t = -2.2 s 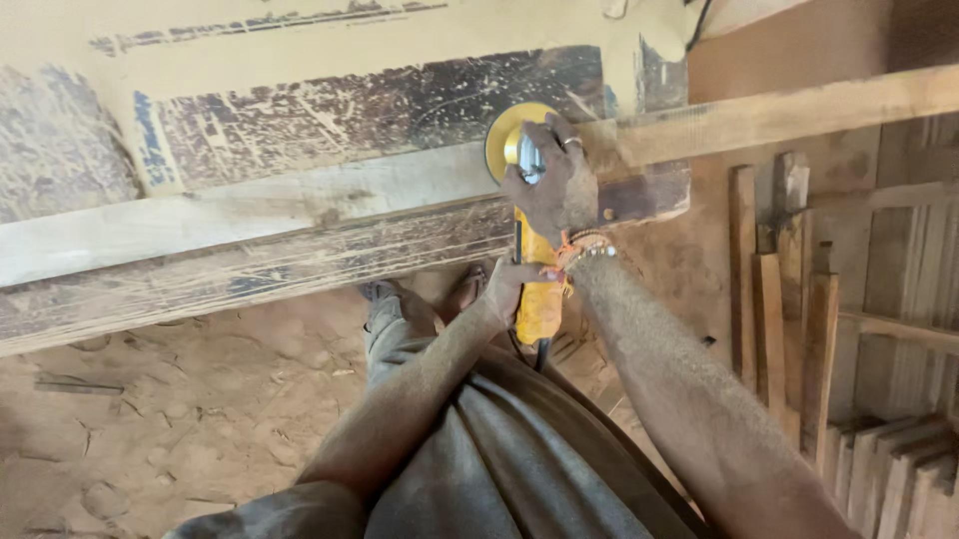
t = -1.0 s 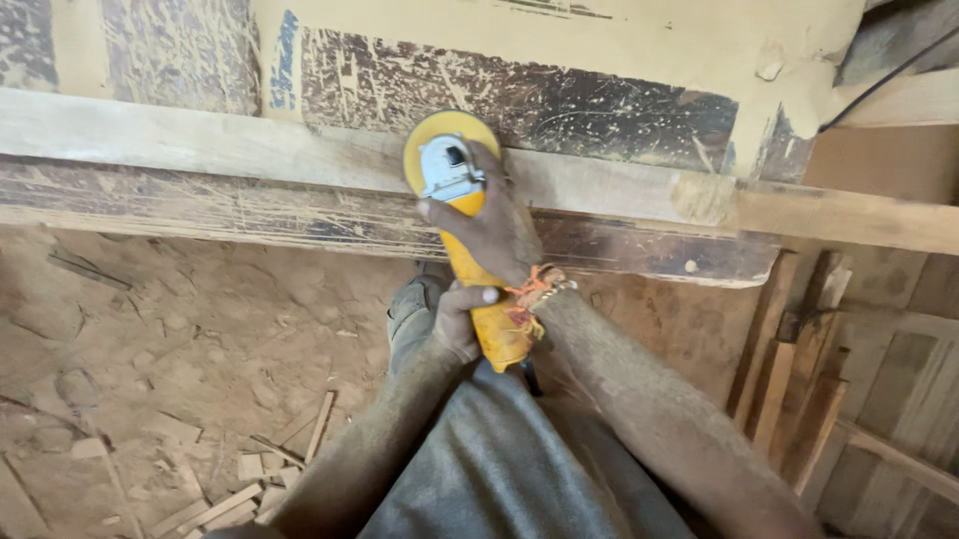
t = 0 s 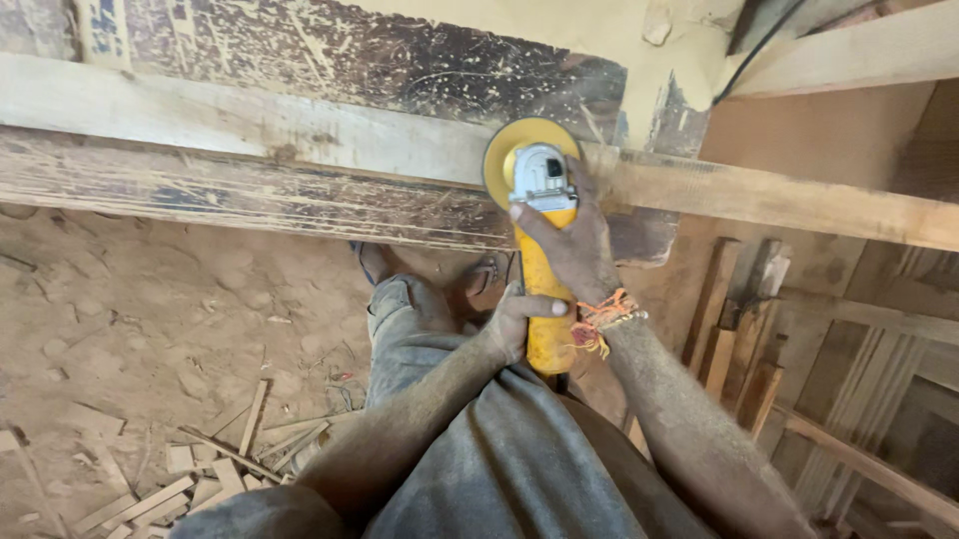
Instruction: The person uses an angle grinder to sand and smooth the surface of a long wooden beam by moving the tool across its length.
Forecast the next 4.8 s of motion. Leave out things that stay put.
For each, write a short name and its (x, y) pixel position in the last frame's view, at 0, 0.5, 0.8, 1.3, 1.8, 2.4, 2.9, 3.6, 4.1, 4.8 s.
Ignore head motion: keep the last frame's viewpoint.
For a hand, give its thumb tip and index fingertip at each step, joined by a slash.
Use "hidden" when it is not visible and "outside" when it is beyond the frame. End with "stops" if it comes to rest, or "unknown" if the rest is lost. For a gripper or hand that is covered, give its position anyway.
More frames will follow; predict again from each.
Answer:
yellow angle grinder: (541, 247) (587, 225) (475, 207) (324, 210) (492, 213) (597, 224) (461, 223) (174, 203) (179, 244) (154, 196)
long wooden beam: (450, 150) (450, 150) (450, 150) (450, 150) (450, 150) (450, 150) (450, 150) (450, 150) (85, 113) (186, 126)
left hand: (561, 307)/(571, 291) (599, 288)/(606, 280) (504, 264)/(516, 241) (357, 256)/(392, 234) (511, 265)/(530, 244) (606, 289)/(611, 283) (489, 282)/(499, 259) (220, 252)/(237, 229) (204, 313)/(225, 273) (185, 270)/(215, 239)
right hand: (518, 210)/(572, 158) (572, 182)/(602, 139) (440, 172)/(484, 111) (250, 179)/(310, 101) (456, 167)/(511, 112) (594, 183)/(649, 143) (432, 180)/(450, 124) (92, 164)/(107, 75) (115, 121)/(162, 55) (178, 190)/(206, 101)

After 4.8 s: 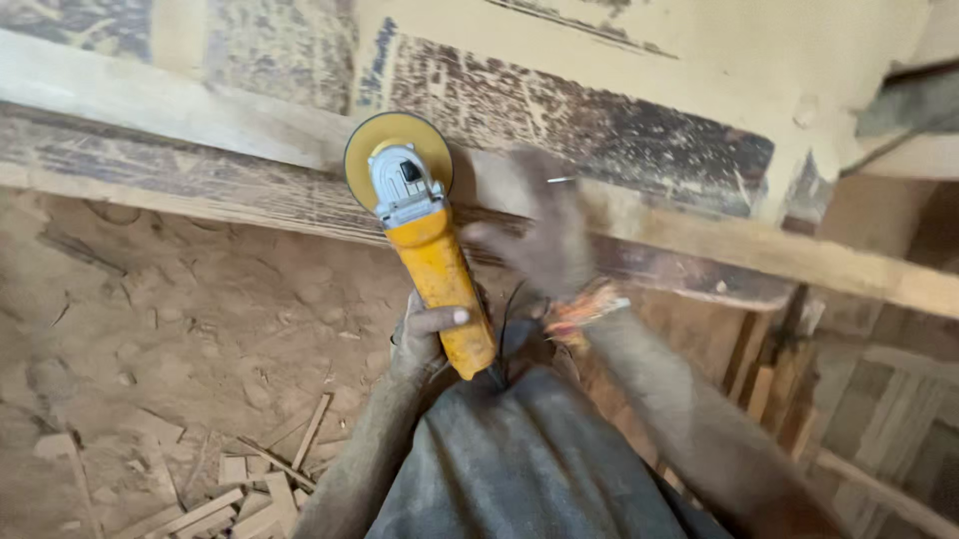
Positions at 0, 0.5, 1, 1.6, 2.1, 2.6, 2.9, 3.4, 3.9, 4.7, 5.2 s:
yellow angle grinder: (424, 243) (538, 259) (669, 269) (725, 273) (790, 278) (705, 272) (647, 271) (669, 274) (702, 283) (773, 295) (801, 312)
long wooden beam: (479, 180) (648, 209) stops
left hand: (461, 315)/(470, 282) (555, 319)/(562, 295) (663, 320)/(672, 306) (712, 323)/(721, 312) (783, 324)/(786, 325) (702, 326)/(708, 316) (655, 327)/(662, 303) (679, 323)/(692, 299) (710, 335)/(716, 309) (778, 350)/(780, 342) (806, 369)/(802, 355)
right hand: (470, 240)/(515, 159) (515, 231)/(539, 169) (663, 230)/(696, 181) (726, 230)/(763, 187) (800, 231)/(836, 201) (703, 232)/(743, 188) (637, 247)/(674, 199) (657, 244)/(691, 186) (697, 255)/(727, 201) (779, 261)/(810, 224) (824, 280)/(833, 248)

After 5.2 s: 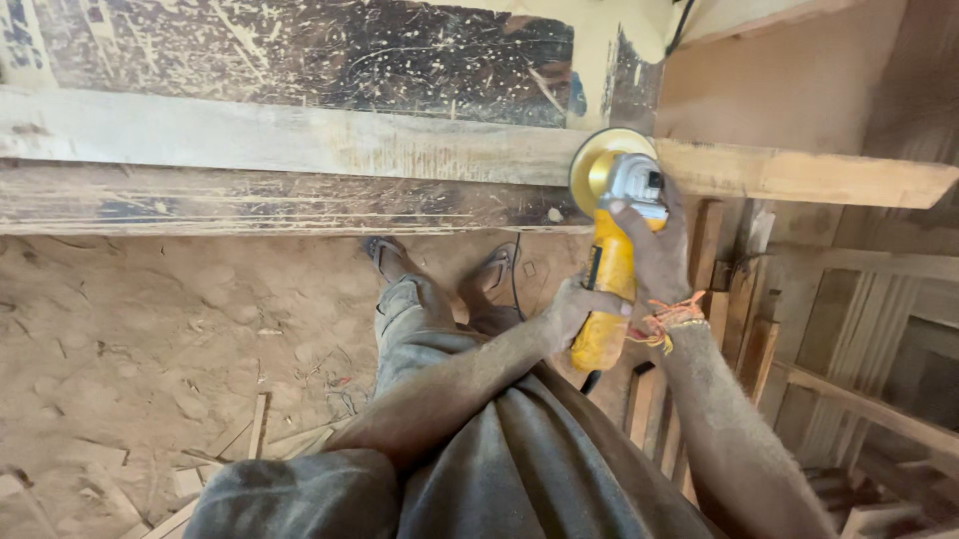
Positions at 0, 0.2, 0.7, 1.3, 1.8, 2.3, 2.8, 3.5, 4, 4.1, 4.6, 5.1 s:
yellow angle grinder: (613, 247) (560, 243) (359, 222) (404, 236) (495, 246) (561, 248) (627, 248) (518, 219) (399, 215) (377, 214) (258, 217) (351, 217)
left hand: (625, 309)/(627, 295) (576, 306)/(581, 293) (392, 276)/(417, 246) (436, 295)/(453, 266) (514, 311)/(529, 285) (577, 311)/(588, 287) (636, 309)/(640, 300) (540, 279)/(551, 266) (437, 271)/(450, 254) (419, 268)/(431, 252) (294, 266)/(310, 244) (387, 268)/(400, 257)
right hand: (616, 206)/(638, 172) (548, 208)/(588, 164) (299, 188)/(358, 116) (355, 203)/(412, 139) (459, 214)/(512, 158) (540, 215)/(580, 161) (620, 210)/(663, 174) (493, 171)/(510, 119) (356, 173)/(359, 116) (324, 172)/(329, 116) (172, 176)/(177, 117) (293, 179)/(304, 122)

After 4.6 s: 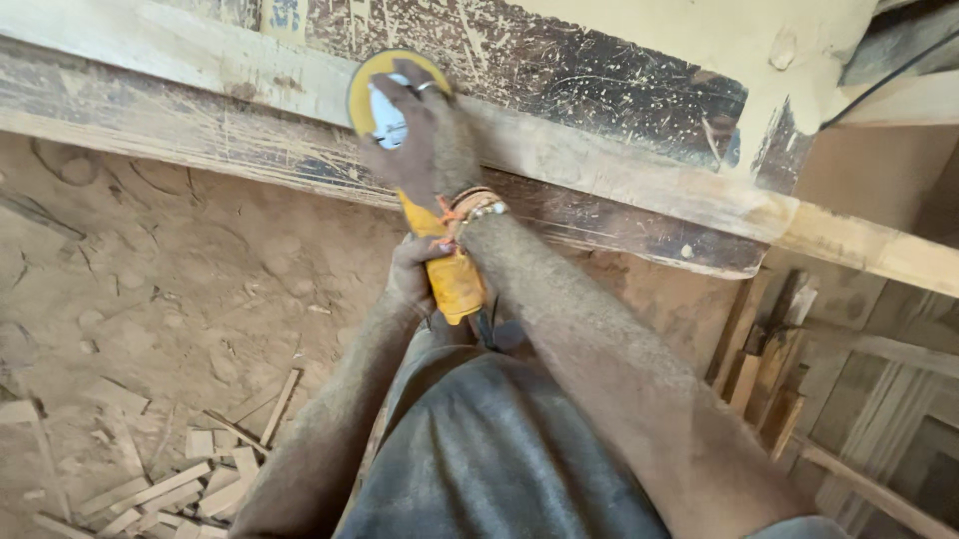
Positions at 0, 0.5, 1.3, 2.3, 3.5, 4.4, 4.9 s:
yellow angle grinder: (426, 192) (514, 205) (604, 222) (653, 233) (690, 236) (560, 226) (626, 238)
left hand: (446, 245)/(457, 226) (532, 262)/(541, 252) (612, 276)/(620, 263) (657, 288)/(662, 275) (694, 295)/(698, 290) (567, 279)/(575, 265) (621, 294)/(630, 283)
right hand: (362, 139)/(381, 82) (477, 160)/(497, 105) (585, 170)/(607, 120) (643, 178)/(669, 132) (684, 181)/(710, 142) (530, 174)/(552, 122) (608, 190)/(631, 142)

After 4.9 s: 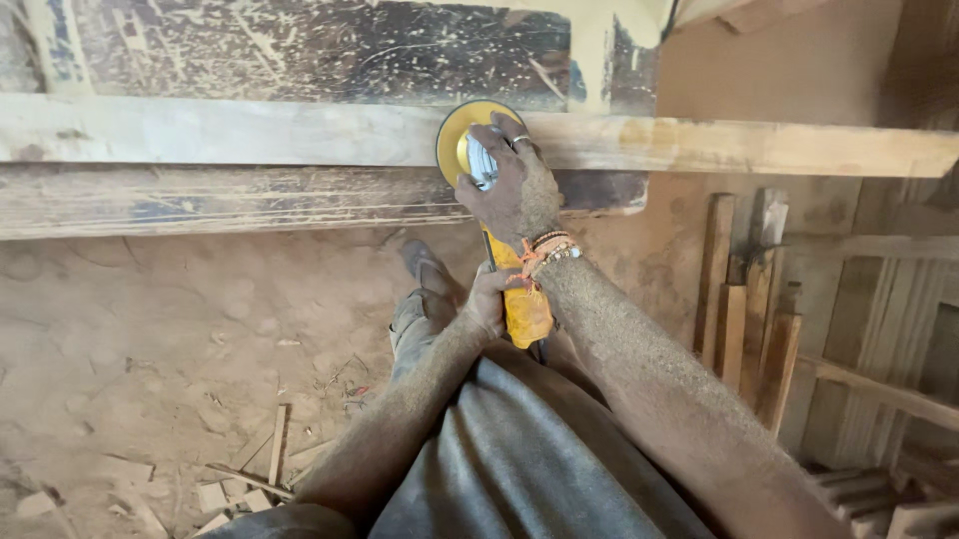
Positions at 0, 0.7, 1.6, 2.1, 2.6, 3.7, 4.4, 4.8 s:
yellow angle grinder: (506, 225) (624, 220) (579, 218) (508, 208) (590, 213) (698, 218) (787, 224) (719, 230)
left hand: (522, 280)/(533, 267) (632, 269)/(637, 268) (600, 266)/(612, 253) (523, 248)/(540, 242) (604, 256)/(623, 244) (706, 264)/(721, 261) (789, 271)/(786, 271) (726, 282)/(726, 276)
right hand: (465, 182)/(475, 130) (607, 162)/(623, 123) (553, 178)/(605, 129) (470, 173)/(512, 112) (565, 172)/(603, 116) (692, 177)/(730, 132) (814, 174)/(839, 153) (732, 186)/(765, 157)

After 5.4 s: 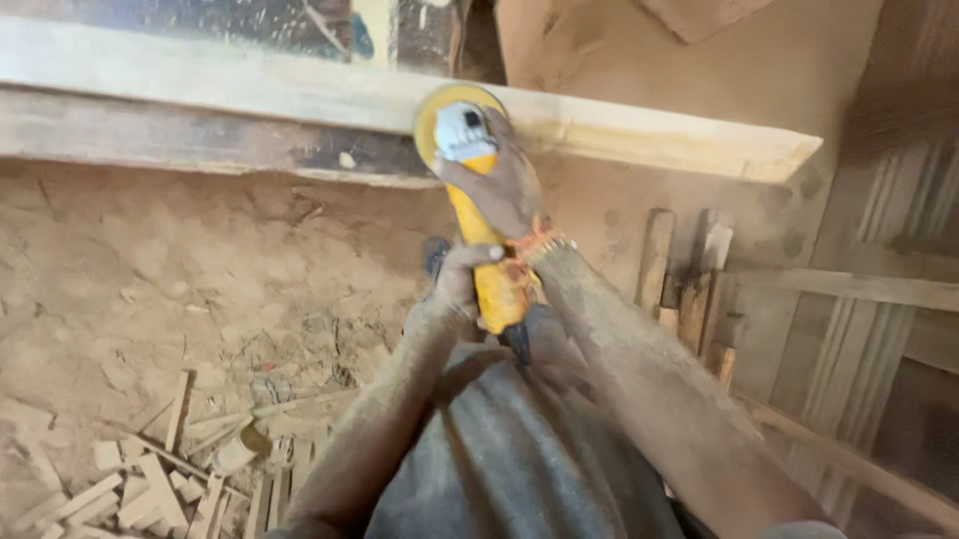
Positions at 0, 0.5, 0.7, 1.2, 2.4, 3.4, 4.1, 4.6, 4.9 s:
yellow angle grinder: (478, 207) (509, 217) (544, 226) (596, 232) (607, 211) (604, 231) (631, 237) (650, 250) (633, 235)
left hand: (496, 251)/(517, 248) (527, 261)/(548, 252) (559, 269)/(583, 266) (608, 280)/(628, 279) (625, 265)/(635, 257) (616, 285)/(635, 275) (630, 295)/(632, 290) (646, 304)/(650, 297) (636, 290)/(642, 281)
right hand: (439, 164)/(478, 109) (469, 176)/(514, 118) (514, 184)/(564, 131) (572, 188)/(627, 139) (586, 164)/(639, 111) (582, 192)/(639, 137) (635, 195)/(672, 164) (661, 207)/(708, 177) (632, 185)/(684, 141)

